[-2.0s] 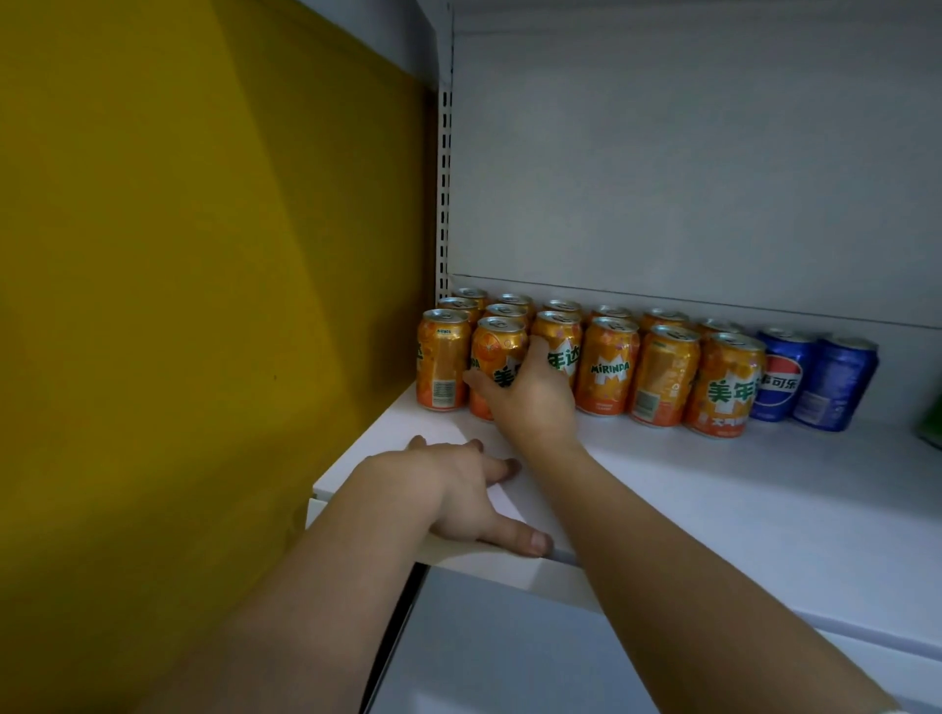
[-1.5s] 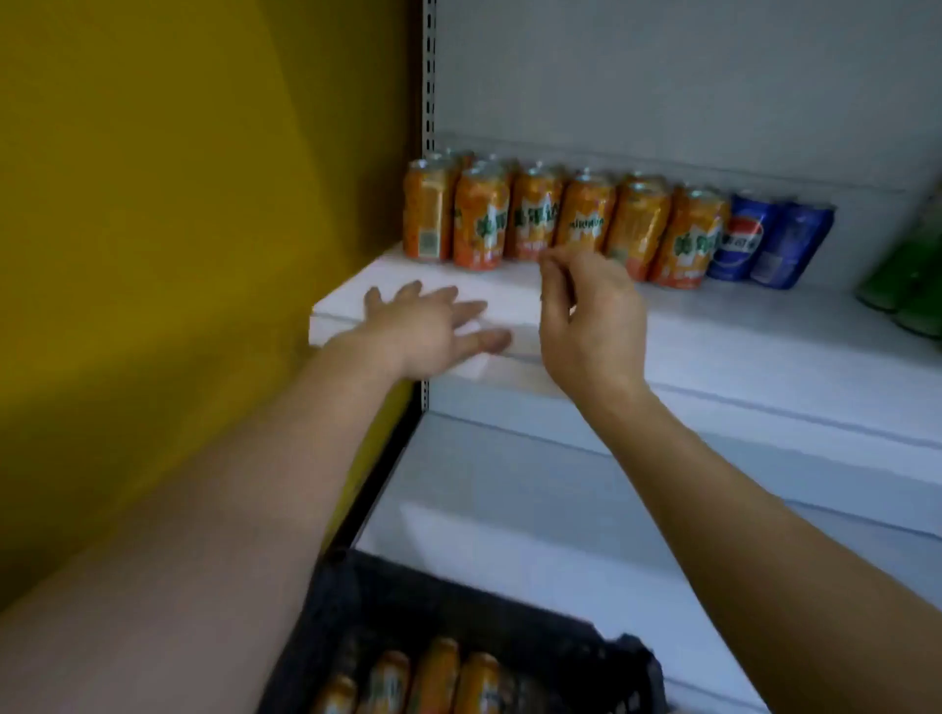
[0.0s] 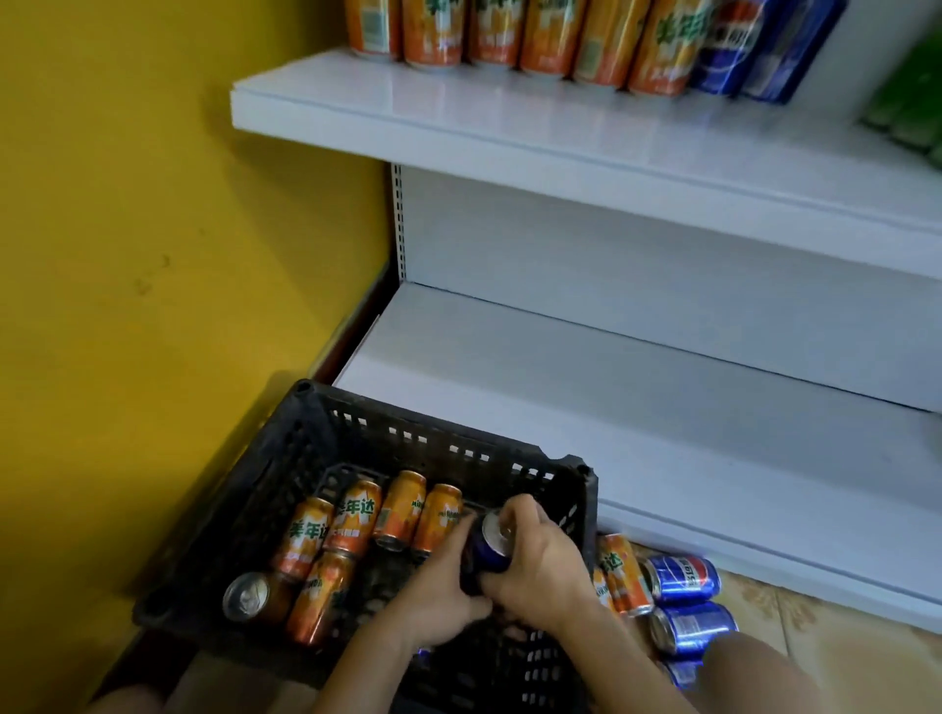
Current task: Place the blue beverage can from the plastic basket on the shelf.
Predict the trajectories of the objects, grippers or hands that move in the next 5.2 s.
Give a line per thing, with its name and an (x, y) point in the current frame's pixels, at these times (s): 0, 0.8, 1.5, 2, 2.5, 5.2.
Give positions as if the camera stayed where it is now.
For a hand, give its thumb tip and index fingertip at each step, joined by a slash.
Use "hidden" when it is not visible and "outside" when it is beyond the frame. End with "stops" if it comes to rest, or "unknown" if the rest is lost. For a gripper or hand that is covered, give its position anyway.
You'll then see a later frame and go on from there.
blue Pepsi can: (487, 551) (866, 178) (782, 30) (738, 46) stops
left hand: (493, 603)/(497, 513) (813, 38)/(786, 145) (727, 212)/(707, 137) (727, 208)/(710, 135) (719, 202)/(699, 140) unknown
right hand: (478, 578)/(499, 520) (827, 223)/(938, 67) (742, 59)/(809, 1) (702, 66)/(769, 26) (757, 61)/(750, 90) (605, 343)/(664, 269)

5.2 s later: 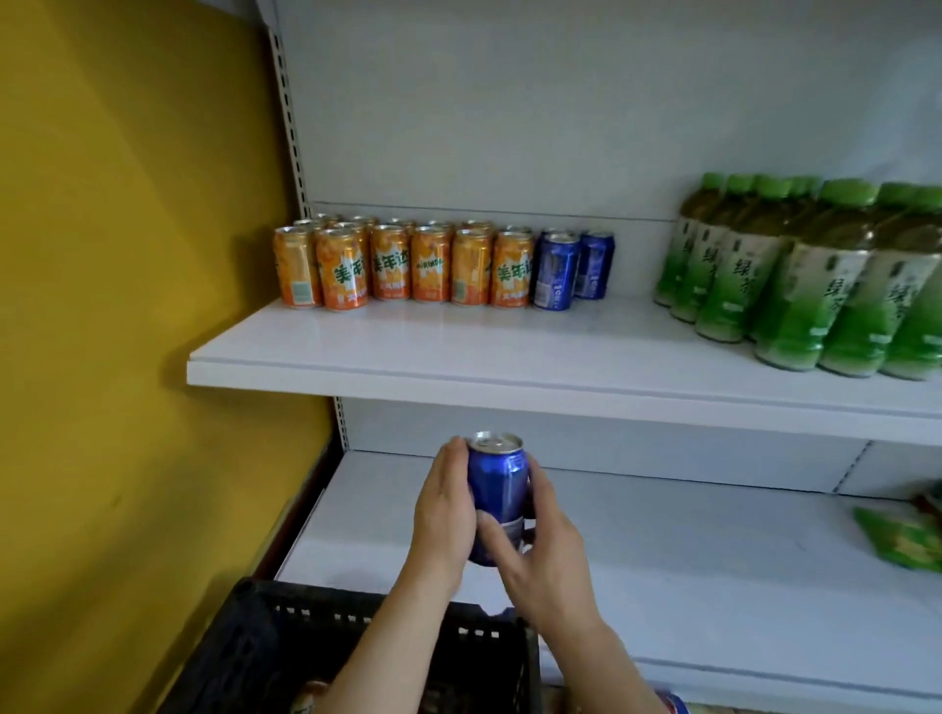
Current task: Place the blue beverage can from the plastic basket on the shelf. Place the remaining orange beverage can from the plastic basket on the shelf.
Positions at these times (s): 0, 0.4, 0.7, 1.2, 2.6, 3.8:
blue Pepsi can: (497, 496) (617, 326) (620, 284) (595, 276) hidden (603, 279)
orange Mirinda can: hidden hidden hidden hidden outside (327, 704)
right hand: (478, 518)/(509, 455) (597, 335)/(644, 297) (603, 285)/(648, 265) (578, 277)/(611, 263) outside (312, 710)/(331, 667)

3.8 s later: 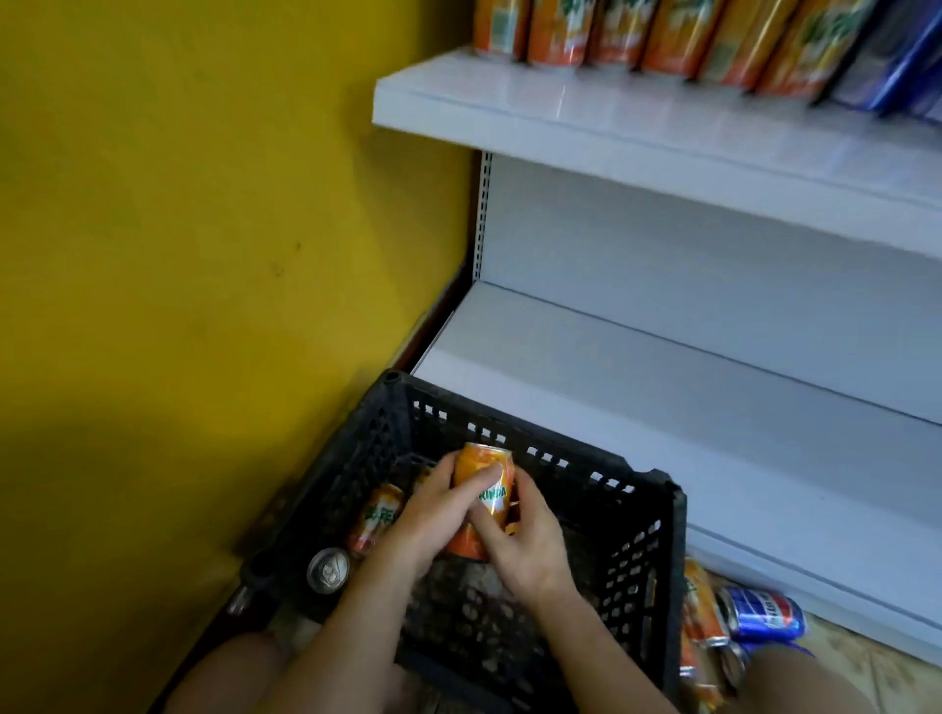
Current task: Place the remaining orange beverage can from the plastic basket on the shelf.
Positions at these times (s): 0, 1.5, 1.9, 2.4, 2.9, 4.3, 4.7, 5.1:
orange Mirinda can: (561, 26) (561, 26) (561, 26) outside outside hidden hidden outside
orange Mirinda can: (480, 499) (632, 2) (628, 2) outside outside hidden hidden outside
orange Mirinda can: (331, 571) hidden hidden hidden hidden (363, 579) (455, 495) (596, 355)
left hand: (503, 464)/(492, 453) (637, 137)/(586, 106) (625, 79)/(590, 26) (581, 43)/outside (581, 27)/outside (360, 547)/(355, 543) (453, 525)/(472, 470) (592, 311)/(607, 292)
right hand: (467, 499)/(486, 469) (601, 5)/outside (595, 21)/outside (596, 26)/outside outside (367, 602)/(355, 547) (446, 501)/(457, 476) (595, 369)/(604, 315)

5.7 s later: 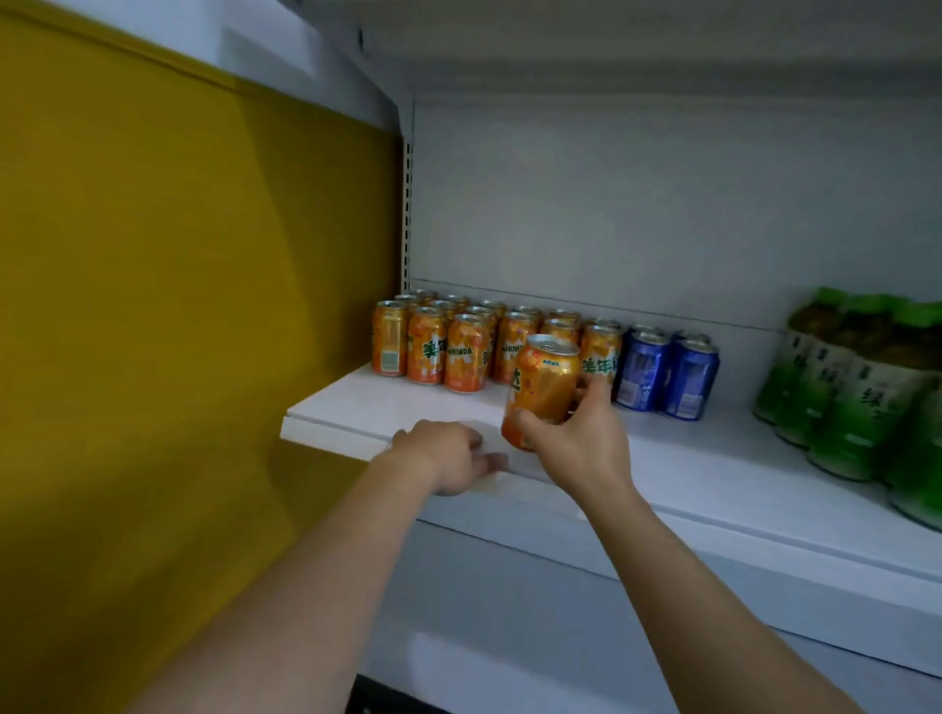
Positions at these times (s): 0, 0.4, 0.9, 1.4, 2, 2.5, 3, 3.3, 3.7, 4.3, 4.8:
orange Mirinda can: (540, 392) (514, 364) stops
orange Mirinda can: outside outside outside outside outside outside (449, 633) (541, 477) (570, 384) (555, 368) (554, 369)
left hand: (507, 448)/(479, 442) (507, 466)/(488, 428) (508, 464)/(487, 434) (468, 515)/(467, 480) outside outside (477, 605)/(470, 591) (503, 430)/(508, 439) (541, 467)/(519, 433) (537, 468)/(520, 427) (514, 456)/(506, 440)
right hand: (513, 410)/(569, 374) (497, 377)/(537, 359) (494, 371)/(532, 358) (483, 515)/(485, 493) outside outside (422, 671)/(450, 607) (511, 500)/(549, 476) (547, 396)/(583, 381) (532, 378)/(573, 369) (527, 437)/(526, 432)

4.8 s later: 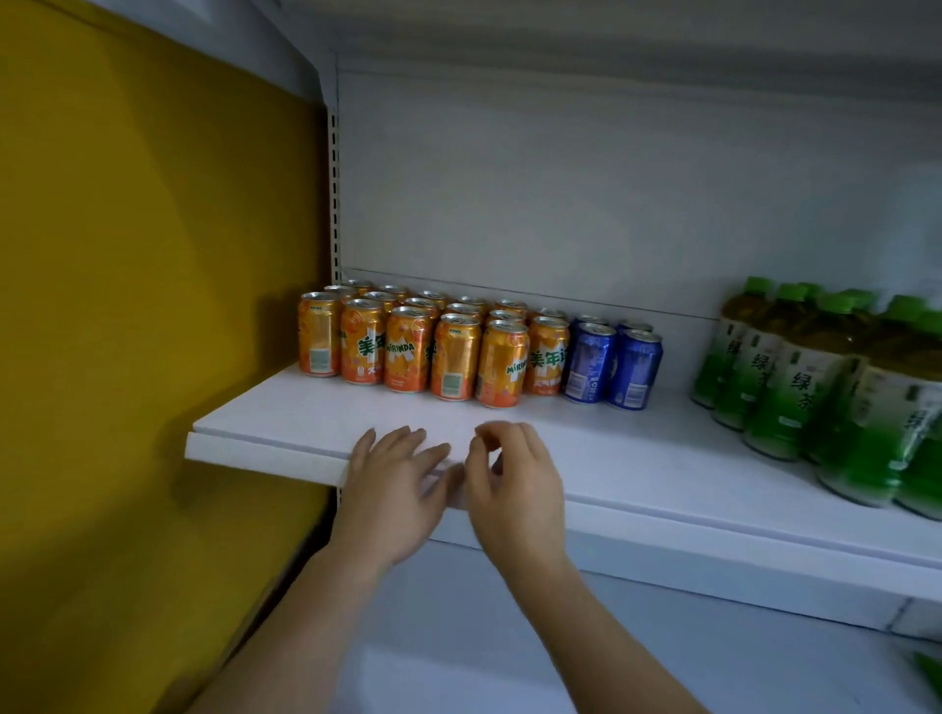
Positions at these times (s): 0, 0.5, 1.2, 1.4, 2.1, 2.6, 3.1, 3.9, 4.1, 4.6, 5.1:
orange Mirinda can: outside outside outside outside (427, 607) (587, 409) (558, 364) (548, 370) stops
left hand: (464, 463)/(455, 443) outside outside outside (449, 648)/(428, 559) (531, 492)/(501, 470) (530, 498)/(512, 437) (508, 497)/(513, 458) (440, 554)/(453, 559) outside outside
right hand: (478, 441)/(476, 435) outside outside outside (402, 637)/(418, 602) (566, 391)/(597, 377) (536, 355)/(567, 354) (538, 466)/(530, 454) (476, 551)/(463, 532) outside outside

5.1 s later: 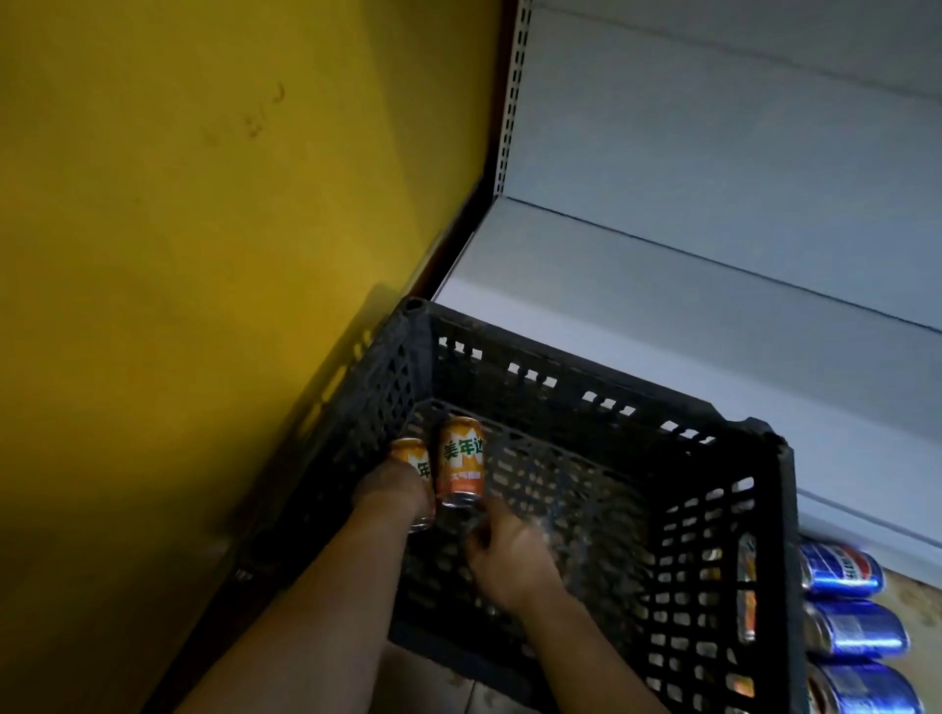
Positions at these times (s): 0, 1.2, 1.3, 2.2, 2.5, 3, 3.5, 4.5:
orange Mirinda can: (414, 477) (702, 46) outside outside outside outside stops
orange Mirinda can: (461, 461) (461, 461) (461, 461) (461, 461) (461, 461) (461, 461) (461, 461) (544, 445)
left hand: (431, 495)/(406, 474) (550, 105)/(601, 16) outside outside outside outside (524, 374)/(550, 372) (565, 443)/(537, 441)
right hand: (465, 530)/(472, 495) (610, 107)/(658, 43) outside outside outside outside (661, 332)/(629, 285) (522, 474)/(557, 453)

